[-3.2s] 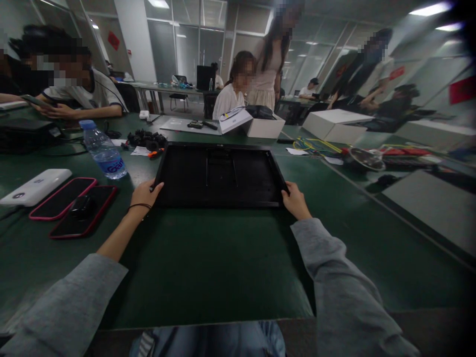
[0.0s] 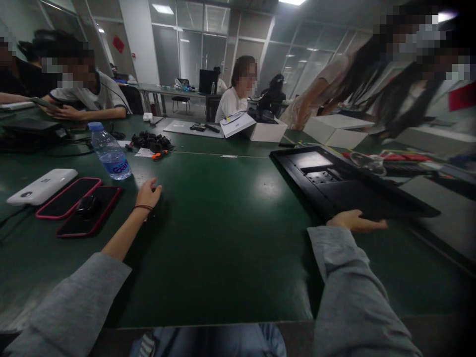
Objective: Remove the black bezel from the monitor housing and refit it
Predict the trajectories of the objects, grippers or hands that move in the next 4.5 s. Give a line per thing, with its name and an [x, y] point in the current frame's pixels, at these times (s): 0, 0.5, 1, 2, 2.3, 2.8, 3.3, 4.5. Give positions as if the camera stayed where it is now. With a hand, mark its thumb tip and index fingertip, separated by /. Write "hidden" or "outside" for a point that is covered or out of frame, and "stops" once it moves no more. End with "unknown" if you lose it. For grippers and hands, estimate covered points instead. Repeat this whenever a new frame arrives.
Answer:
black rectangular monitor bezel: [344, 180] hidden hidden [233, 168] [221, 183] [220, 187] [224, 175] [223, 189]
left hand: [160, 186]/[157, 179] [161, 186]/[159, 179] [160, 185]/[158, 178] [163, 179]/[160, 175] [159, 184]/[157, 185] [162, 191]/[160, 189] [159, 180]/[157, 174] [165, 192]/[163, 190]

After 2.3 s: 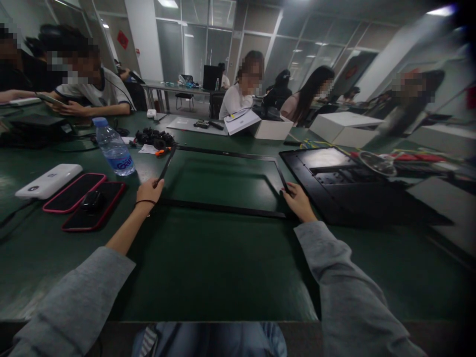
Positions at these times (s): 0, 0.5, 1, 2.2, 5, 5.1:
black rectangular monitor bezel: [225, 180] [224, 185] [227, 172] [226, 186] [243, 146] [243, 147]
black plastic monitor back housing: [350, 185] [350, 185] [350, 185] [350, 185] hidden [270, 166]
left hand: [162, 180]/[160, 182] [165, 187]/[163, 186] [162, 177]/[160, 171] [168, 188]/[166, 187] [184, 183]/[178, 181] [184, 183]/[177, 180]
right hand: [282, 193]/[285, 184] [282, 196]/[281, 187] [291, 190]/[293, 177] [291, 190]/[288, 185] unknown

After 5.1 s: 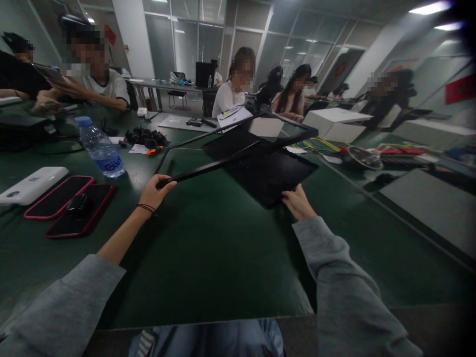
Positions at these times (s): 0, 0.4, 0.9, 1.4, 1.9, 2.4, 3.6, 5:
black rectangular monitor bezel: [234, 145] [228, 153] [230, 161] [228, 165] [226, 171] [224, 171] [224, 171] [219, 173]
black plastic monitor back housing: [260, 164] [225, 171] [225, 171] [225, 171] [225, 171] [225, 171] [223, 174] [221, 175]
left hand: [175, 183]/[169, 180] [180, 185]/[173, 181] [186, 191]/[182, 186] [186, 193]/[181, 189] [185, 196]/[179, 192] [186, 199]/[177, 195] [185, 200]/[176, 196] [156, 188]/[153, 183]
right hand: [278, 192]/[284, 174] [306, 177]/[302, 179] [291, 181]/[292, 178] [289, 183]/[289, 180] [286, 185]/[287, 181] [285, 186]/[287, 182] [285, 187]/[287, 183] [281, 189]/[283, 181]

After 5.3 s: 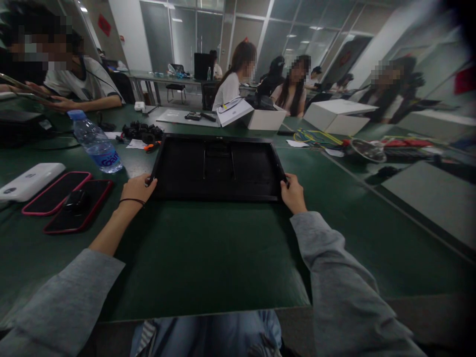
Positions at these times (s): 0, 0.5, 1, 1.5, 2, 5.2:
black rectangular monitor bezel: [219, 167] [218, 167] [216, 169] [217, 171] [216, 170] [258, 135]
black plastic monitor back housing: [219, 169] [218, 169] [216, 170] [217, 172] [216, 171] [324, 170]
left hand: [155, 181]/[152, 177] [158, 182]/[150, 178] [154, 178]/[148, 178] [157, 175]/[145, 166] [174, 183]/[166, 167] [160, 172]/[144, 159]
right hand: [282, 182]/[283, 175] [281, 182]/[282, 174] [280, 181]/[281, 175] [283, 177]/[290, 168] [272, 179]/[285, 166] [320, 167]/[349, 150]

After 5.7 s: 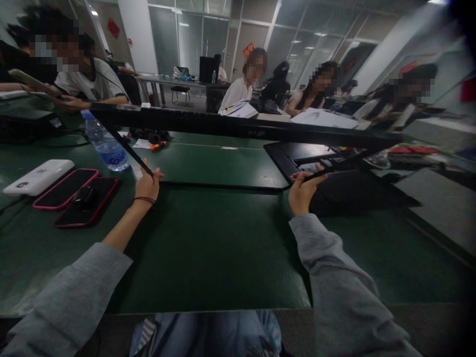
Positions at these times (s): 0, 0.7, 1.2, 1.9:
black rectangular monitor bezel: [234, 157] [222, 166] [220, 175] [219, 178]
left hand: [159, 170]/[148, 161] [157, 173]/[160, 176] [160, 179]/[158, 181] [161, 182]/[158, 180]
right hand: [301, 173]/[313, 165] [282, 183]/[282, 179] [280, 187]/[280, 183] [279, 188]/[279, 185]

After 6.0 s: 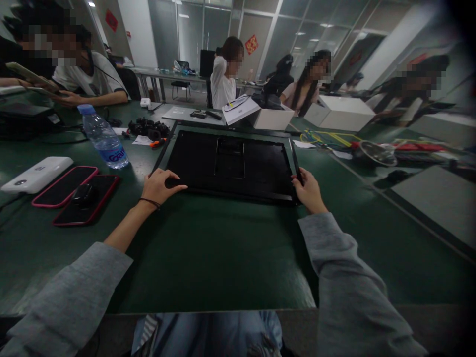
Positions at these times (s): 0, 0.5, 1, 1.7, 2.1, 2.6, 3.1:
black rectangular monitor bezel: [231, 160] [231, 166] [228, 167] [227, 167] [223, 169] [223, 168] [220, 171]
black plastic monitor back housing: [231, 165] [231, 165] [228, 168] [227, 168] [224, 170] [223, 170] [220, 172]
left hand: [184, 185]/[176, 180] [186, 190]/[183, 185] [189, 186]/[180, 193] [166, 177]/[163, 170] [162, 175]/[155, 174] [159, 173]/[153, 167] [153, 172]/[150, 169]
right hand: [290, 177]/[293, 168] [291, 182]/[294, 170] [291, 182]/[293, 174] [290, 183]/[293, 174] [286, 182]/[289, 174] [286, 185]/[288, 176] [276, 181]/[280, 170]

